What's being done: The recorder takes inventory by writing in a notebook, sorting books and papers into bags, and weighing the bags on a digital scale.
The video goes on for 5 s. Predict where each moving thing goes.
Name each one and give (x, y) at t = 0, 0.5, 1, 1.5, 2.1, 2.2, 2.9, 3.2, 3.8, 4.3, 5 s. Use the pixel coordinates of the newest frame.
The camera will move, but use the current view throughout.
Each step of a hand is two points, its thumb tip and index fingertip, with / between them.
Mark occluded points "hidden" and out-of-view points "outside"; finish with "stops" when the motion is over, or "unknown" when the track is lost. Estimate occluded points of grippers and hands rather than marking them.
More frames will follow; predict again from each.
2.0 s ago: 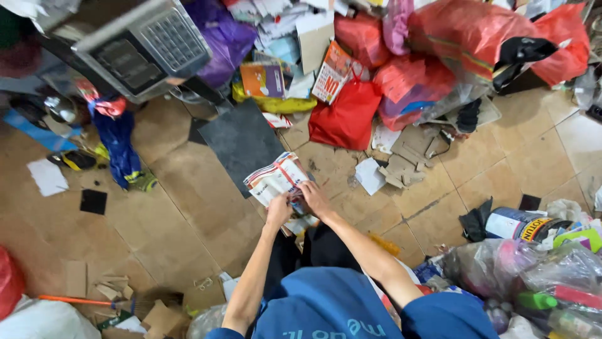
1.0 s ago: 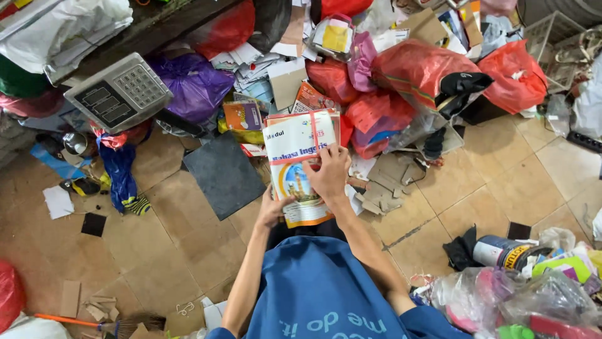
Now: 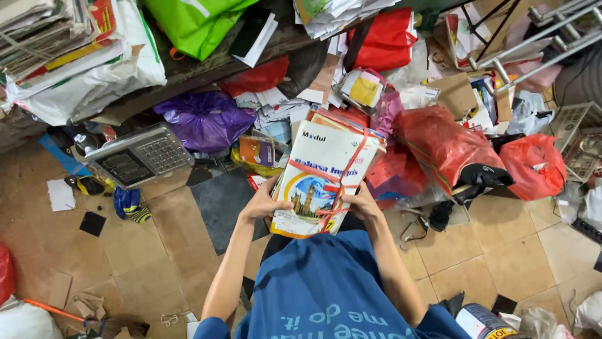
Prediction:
string-tied bundle of textbooks: (325, 177) (331, 58) outside outside hidden hidden hidden hidden hidden hidden hidden
red plastic bag of white papers: (256, 75) (256, 75) (256, 75) (256, 75) (256, 75) (256, 75) (256, 75) (256, 75) (256, 75) (256, 75) (260, 96)
grey-beige cardboard sheet: (299, 133) (299, 133) (299, 133) (299, 133) (299, 133) (299, 133) (299, 133) (299, 133) (316, 136) (330, 159) (334, 163)
orange and purple book: (257, 152) (257, 152) (257, 152) (257, 152) (257, 152) (257, 152) (257, 152) (257, 152) (247, 164) (247, 167) (265, 159)
thick orange and white exam book: (312, 157) (312, 157) (312, 157) (312, 157) (312, 157) (312, 157) (312, 157) (312, 157) (312, 157) (304, 167) (310, 162)
left hand: (292, 207)/(288, 173) (269, 79)/(277, 69) (311, 127)/(308, 117) (291, 173)/(289, 167) (281, 200)/(278, 194) (278, 205)/(277, 198) (276, 220)/(275, 214) (271, 184)/(268, 176) (269, 177)/(265, 162) (274, 179)/(269, 170) unknown
right hand: (341, 194)/(338, 175) (349, 74)/(348, 62) (325, 3)/(329, 10) (320, 16)/(321, 16) (319, 175)/(320, 163) (322, 184)/(325, 174) (310, 203)/(310, 194) (298, 183)/(293, 174) (314, 161)/(309, 154) (336, 186)/(335, 184) (335, 193)/(335, 189)

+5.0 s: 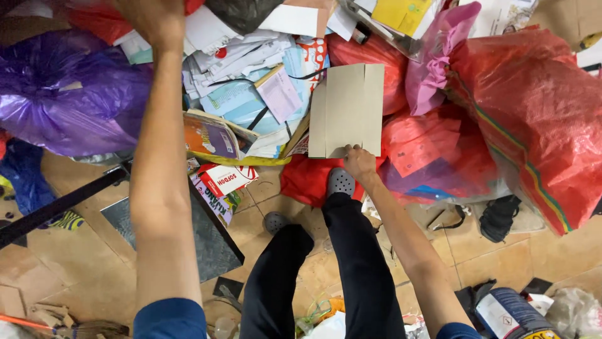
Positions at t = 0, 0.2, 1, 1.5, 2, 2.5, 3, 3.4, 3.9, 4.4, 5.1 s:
red plastic bag of white papers: outside (104, 3) (149, 47) (174, 71) (259, 107) (307, 133) (315, 142) (316, 179) (332, 187) (300, 196) (300, 196)
grey-beige cardboard sheet: (346, 110) (343, 106) (375, 103) stops
thick orange and white exam book: (298, 137) (296, 132) (330, 124) stops
right hand: (347, 158)/(348, 150) (349, 162)/(350, 154) (354, 170)/(354, 166) (305, 125)/(306, 119) (283, 119)/(279, 79) (337, 143)/(345, 135) (360, 156)/(362, 165) (342, 212)/(340, 213) (363, 228)/(363, 235) (407, 228)/(414, 235) (370, 210)/(371, 198)

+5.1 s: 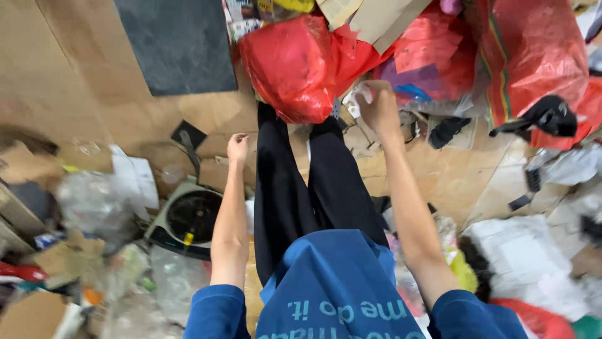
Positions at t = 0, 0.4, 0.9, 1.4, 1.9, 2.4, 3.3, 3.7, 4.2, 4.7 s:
red plastic bag of white papers: (290, 68) (290, 68) (283, 64) (288, 74) (285, 73) (350, 86) (355, 98) (351, 105) (342, 115) (208, 116)
left hand: (247, 137)/(245, 135) (261, 132)/(259, 130) (274, 126)/(279, 127) (284, 122)/(290, 113) (269, 105)/(267, 105) (339, 125)/(331, 128) (309, 135)/(317, 132) (327, 133)/(324, 130) (302, 141)/(302, 138) (196, 182)/(197, 176)
right hand: (359, 94)/(365, 83) (323, 86)/(322, 74) (247, 75)/(235, 69) (248, 83)/(242, 71) (278, 59)/(283, 51) (371, 100)/(386, 87) (396, 121)/(417, 102) (394, 121)/(404, 121) (394, 117)/(395, 118) (245, 66)/(256, 62)

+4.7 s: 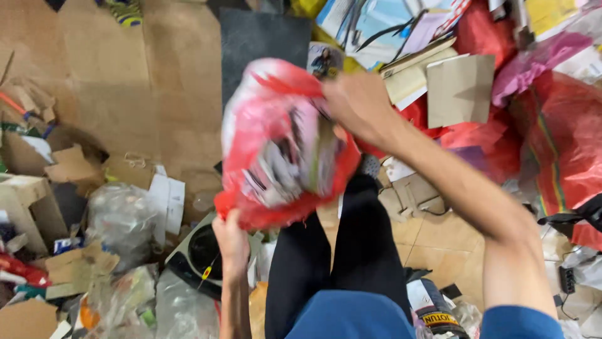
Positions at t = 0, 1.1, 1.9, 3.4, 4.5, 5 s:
red plastic bag of white papers: (285, 143) (246, 62) (233, 123) stops
orange and purple book: (316, 119) (316, 119) (316, 119) (311, 154) (339, 146) (351, 177)
Sophie magazine: (325, 61) (325, 61) (325, 61) (305, 97) (418, 193) (363, 196)
white and green booklet: hidden hidden hidden (291, 143) (326, 138) (342, 164)
left hand: (240, 211)/(242, 205) (284, 135)/(275, 124) (295, 154)/(289, 137) (302, 156)/(298, 152) (331, 160)/(321, 145) (342, 194)/(342, 181)
right hand: (330, 105)/(340, 103) (293, 50)/(289, 20) (314, 146)/(323, 129) (317, 108)/(322, 103) (434, 205)/(441, 202) (377, 192)/(382, 179)

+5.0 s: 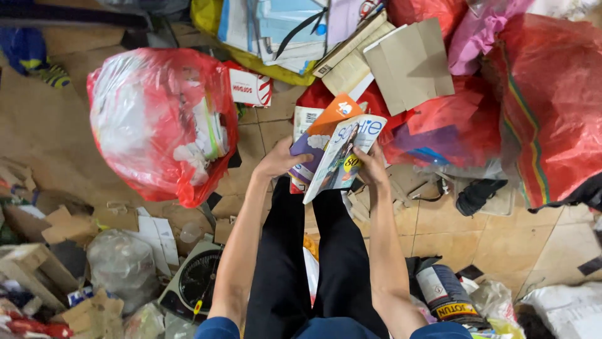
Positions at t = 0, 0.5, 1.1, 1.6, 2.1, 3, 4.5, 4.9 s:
red plastic bag of white papers: (163, 124) (163, 124) (163, 124) (163, 124) (170, 81) (142, 42) (60, 32) (48, 15)
grey-beige cardboard sheet: (408, 66) (408, 66) (429, 42) outside stops
orange and purple book: (322, 137) (352, 105) outside stops
Sophie magazine: (344, 155) (357, 144) outside stops
white and green booklet: (305, 124) (368, 114) hidden hidden hidden hidden hidden hidden
left hand: (310, 158)/(309, 144) (325, 158)/(323, 148) (350, 81)/(332, 61) (265, 139)/(250, 125) (208, 130)/(161, 116) (173, 86)/(135, 67) (63, 72)/(4, 26) outside
right hand: (354, 147)/(359, 131) (353, 152)/(376, 125) (412, 57)/(444, 33) (306, 128)/(314, 108) (205, 101)/(221, 77) (115, 86)/(105, 69) (144, 70)/(145, 16) (138, 5)/outside

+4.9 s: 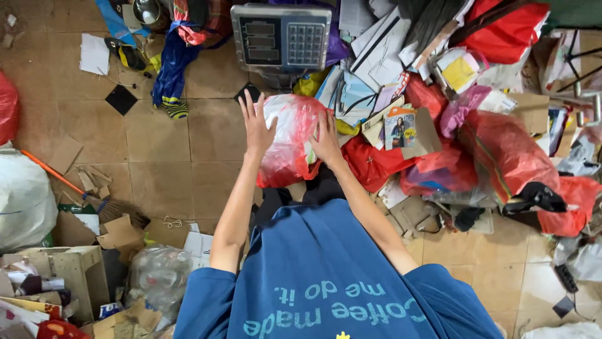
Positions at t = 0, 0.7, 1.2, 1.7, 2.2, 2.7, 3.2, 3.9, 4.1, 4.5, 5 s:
red plastic bag of white papers: (290, 139) (283, 119) stops
left hand: (276, 117)/(261, 93) (256, 29)/outside (264, 25)/outside (263, 34)/outside (268, 31)/outside (267, 26)/outside (262, 26)/outside (270, 34)/outside (273, 34)/outside (272, 34)/outside (270, 32)/outside
right hand: (310, 135)/(321, 109) (302, 73)/(303, 41) (291, 58)/(300, 23) (292, 64)/(295, 29) (294, 58)/(303, 26) (297, 53)/(315, 19) (295, 47)/(307, 13) (289, 51)/(301, 19) (290, 56)/(295, 37) (288, 58)/(302, 29) (289, 60)/(297, 39)

